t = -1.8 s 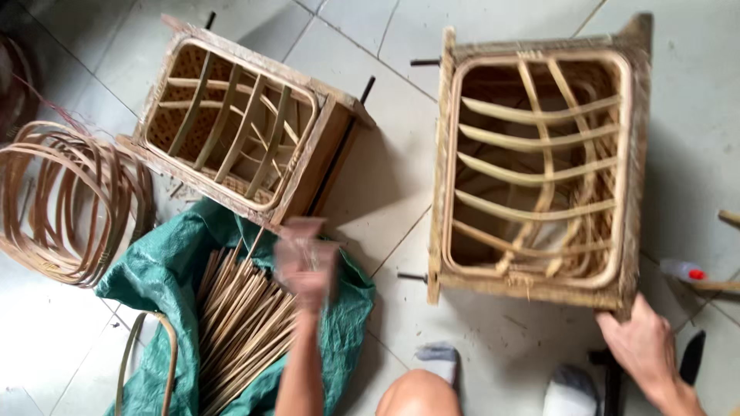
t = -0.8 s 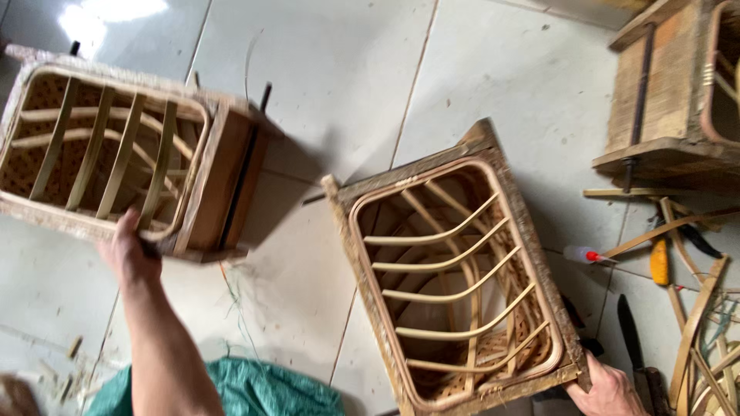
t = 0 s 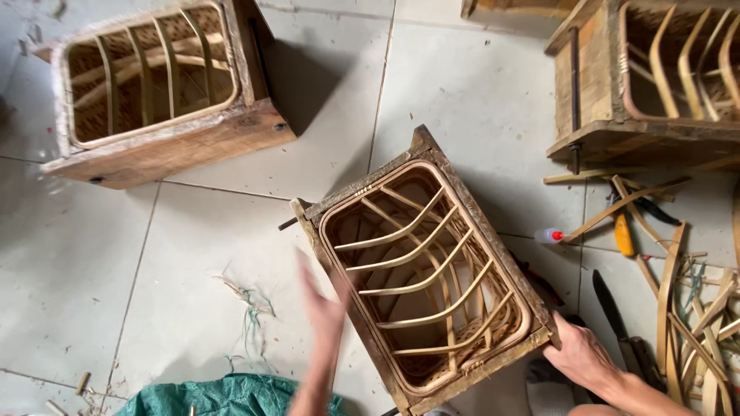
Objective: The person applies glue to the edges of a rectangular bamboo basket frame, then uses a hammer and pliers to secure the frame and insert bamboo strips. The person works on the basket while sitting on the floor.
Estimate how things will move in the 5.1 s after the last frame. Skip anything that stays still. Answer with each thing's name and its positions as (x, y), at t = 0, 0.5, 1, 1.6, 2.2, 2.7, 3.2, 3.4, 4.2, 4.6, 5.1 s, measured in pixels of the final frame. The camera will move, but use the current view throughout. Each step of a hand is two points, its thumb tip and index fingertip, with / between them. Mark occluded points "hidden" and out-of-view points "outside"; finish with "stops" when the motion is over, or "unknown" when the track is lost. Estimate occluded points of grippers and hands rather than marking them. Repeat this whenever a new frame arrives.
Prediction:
wooden mold with bamboo basket: (419, 277) (379, 294) (176, 317) (148, 322) (141, 302) (137, 279) stops
wooden mold with bamboo basket: (657, 79) (657, 79) (657, 79) (588, 56) (578, 104) (423, 212) (404, 238) (417, 263) (394, 272) (390, 262) (385, 262)
hammer: (581, 340) (581, 340) (581, 340) (581, 340) (581, 340) (581, 340) (561, 312) (556, 305) (521, 285) (494, 245) (454, 168)
left hand: (351, 275)/(298, 252) (353, 364)/(312, 351) (179, 361)/(165, 374) (258, 319)/(209, 325) (269, 317)/(221, 317) (414, 329)/(385, 286) (433, 341)/(407, 336) (447, 371)/(424, 362) (358, 364)/(337, 337) (356, 359)/(337, 333) (350, 356)/(334, 332)
right hand: (546, 340)/(545, 314) (517, 314)/(499, 286) (411, 268)/(391, 242) (548, 92)/(577, 76) (484, 171)/(492, 152) (459, 305)/(441, 279) (565, 340)/(580, 317) (560, 326)/(571, 309) (524, 309)/(515, 283) (500, 265)/(492, 240) (453, 181)/(460, 188)

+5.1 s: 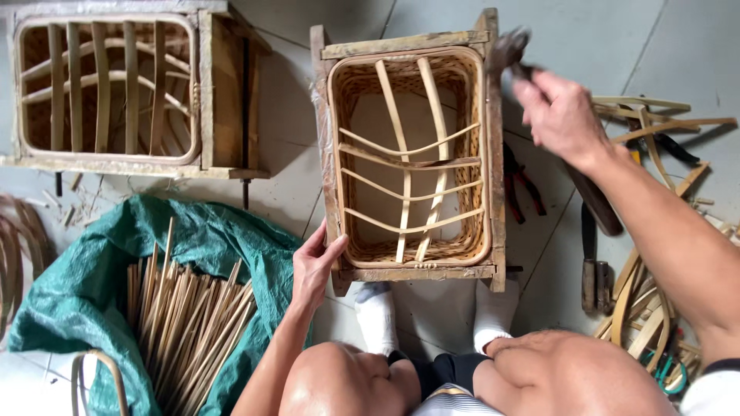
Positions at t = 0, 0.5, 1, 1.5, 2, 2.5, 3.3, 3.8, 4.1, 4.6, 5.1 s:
wooden mold with bamboo basket: (410, 157) (408, 158) (406, 156) (404, 150) (415, 151) (411, 147) (412, 127) (416, 134) (416, 136) (418, 134) (423, 136)
hammer: (523, 74) (450, 37) (344, 32) (291, 84) (318, 203) (371, 284) (541, 236) (533, 250) (523, 270) (387, 76) (339, 76)
left hand: (344, 239)/(332, 214) (341, 240)/(328, 216) (337, 241)/(325, 218) (335, 243)/(322, 219) (297, 242)/(331, 223) (316, 255)/(329, 234) (385, 262)/(368, 231) (397, 253)/(391, 226) (394, 253)/(387, 234) (400, 266)/(389, 239) (405, 263)/(396, 235)
right hand: (518, 87)/(519, 100) (452, 42)/(457, 61) (356, 41)/(359, 51) (311, 97)/(304, 80) (340, 214)/(322, 185) (399, 296)/(379, 266) (534, 253)/(535, 247) (532, 266)/(538, 240) (522, 286)/(527, 262) (399, 100)/(388, 66) (344, 88)/(342, 84)

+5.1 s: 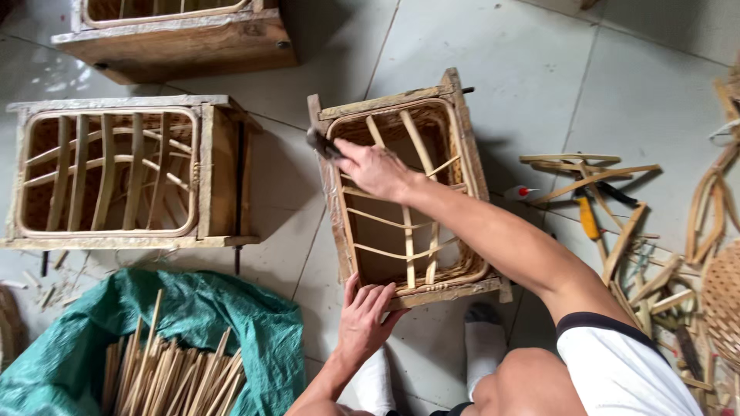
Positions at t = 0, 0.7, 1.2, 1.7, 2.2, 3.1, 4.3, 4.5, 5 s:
wooden mold with bamboo basket: (407, 194) (399, 209) (399, 210) (396, 198) (387, 206) (394, 197) stops
hammer: (333, 150) (530, 337) (532, 335) (527, 318) stops
red-handled pliers: (503, 243) (503, 243) (503, 243) (503, 243) (516, 235) (335, 155) (350, 156) (349, 156) (357, 152)
left hand: (404, 311)/(393, 283) (328, 221)/(303, 203) (350, 203)/(335, 189) (340, 210)/(332, 198) (321, 213)/(307, 197) (318, 164)/(306, 152) stops
right hand: (337, 159)/(335, 157) (555, 362)/(561, 354) (544, 358)/(547, 346) (506, 248)/(515, 226) (517, 246)/(521, 249) (375, 173)/(365, 165) (370, 176)/(364, 173) (361, 175)/(362, 177) (370, 172)/(372, 176)

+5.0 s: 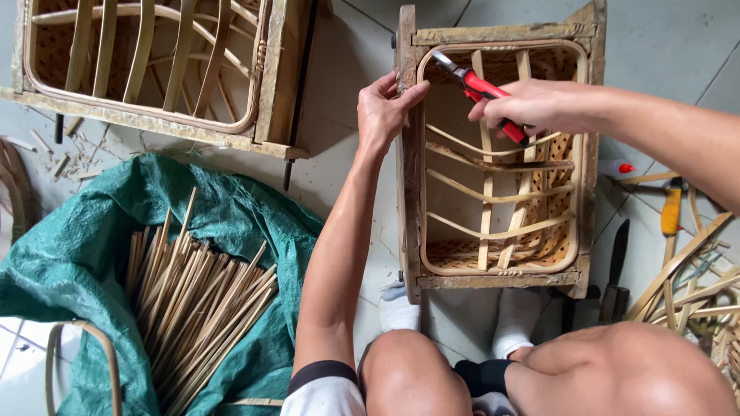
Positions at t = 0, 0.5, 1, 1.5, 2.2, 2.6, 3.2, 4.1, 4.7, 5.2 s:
wooden mold with bamboo basket: (499, 155) (500, 156) (502, 157) (498, 163) (490, 162) (491, 155) (485, 158) (484, 175) (485, 174) (498, 162)
hammer: (570, 307) (570, 307) (570, 307) (570, 307) (570, 307) (570, 307) (570, 307) (580, 295) (533, 285) (553, 229)
red-handled pliers: (479, 90) (474, 91) (469, 91) (473, 95) (451, 113) (651, 163) (582, 245) stops
left hand: (426, 86)/(411, 73) (431, 87)/(397, 53) (430, 90)/(399, 56) (429, 89)/(399, 62) (419, 162)/(401, 123) (379, 239)/(369, 222) (414, 284)/(453, 268) (416, 290)/(447, 276) (411, 289)/(447, 273) (421, 286)/(446, 270)
right hand: (486, 120)/(476, 123) (481, 132)/(470, 131) (478, 140)/(467, 139) (566, 408)/(528, 373) outside/(534, 402) outside/(548, 413) outside outside/(573, 394) (580, 325)/(579, 297) (598, 267)/(600, 248)

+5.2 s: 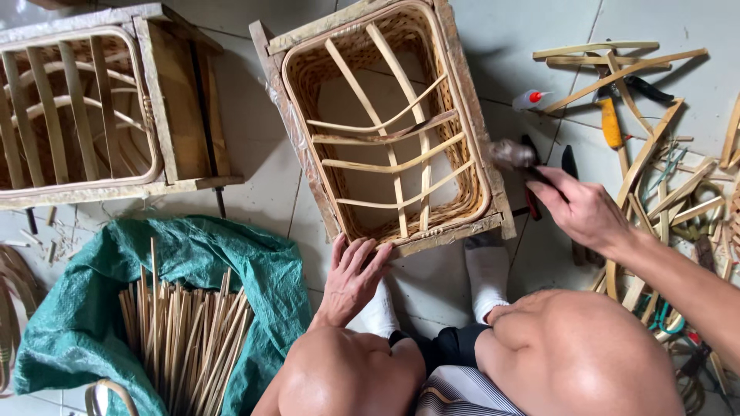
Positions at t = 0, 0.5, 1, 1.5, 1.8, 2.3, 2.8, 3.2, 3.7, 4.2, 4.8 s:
wooden mold with bamboo basket: (384, 125) (381, 117) (379, 114) (369, 120) (361, 116) (363, 120) (371, 133) (371, 133) (380, 120) (390, 112) (392, 111)
hammer: (526, 165) (473, 45) outside outside (308, 14) (329, 142) (375, 235) (344, 205) (557, 226) (531, 230) (524, 230)
glue bottle with red cap: (528, 99) (528, 99) (528, 99) (528, 99) (528, 99) (528, 99) (528, 99) (528, 99) (528, 99) (528, 99) (534, 80)
left hand: (379, 264)/(388, 241) (335, 211)/(320, 189) (335, 209)/(320, 188) (335, 209)/(318, 189) (331, 210)/(315, 189) (318, 226)/(323, 208) (303, 239)/(318, 224) (308, 244)/(317, 228) (377, 256)/(391, 232) (373, 252)/(396, 230) (341, 217)/(322, 190)
right hand: (539, 188)/(538, 169) (483, 59)/(496, 80) outside/(448, 10) (357, 9)/(374, 29) (314, 28)/(318, 33) (335, 159)/(317, 139) (390, 252)/(365, 226) (364, 227)/(345, 198) (512, 322)/(494, 307) (532, 274)/(529, 261) (523, 80)/(534, 69)

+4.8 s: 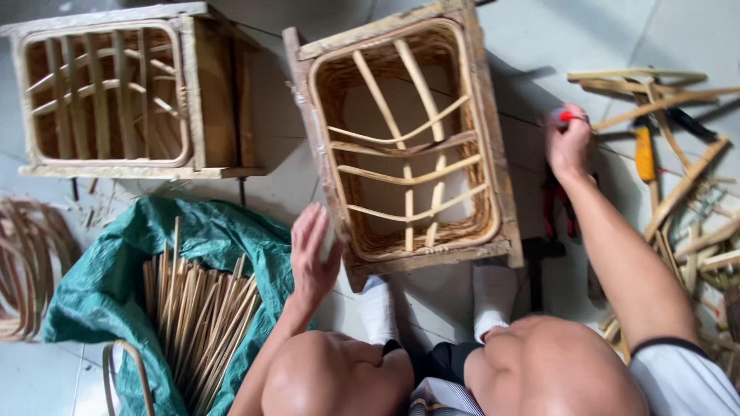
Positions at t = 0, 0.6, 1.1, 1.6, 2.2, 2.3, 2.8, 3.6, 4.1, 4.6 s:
glue bottle with red cap: (560, 118) (385, 29) (389, 26) (353, 31) (349, 35) (348, 34) (370, 26) (410, 8) (429, 6) outside
left hand: (342, 236)/(326, 210) (318, 86)/(274, 56) (313, 87)/(258, 52) (317, 90)/(266, 63) stops
right hand: (551, 113)/(566, 103) (394, 55)/(393, 20) (400, 45)/(402, 20) (377, 47)/(366, 21) (375, 40)/(367, 25) (377, 41)/(366, 25) (389, 33)/(391, 17) (432, 17)/(430, 1) (447, 11)/(450, 0) outside

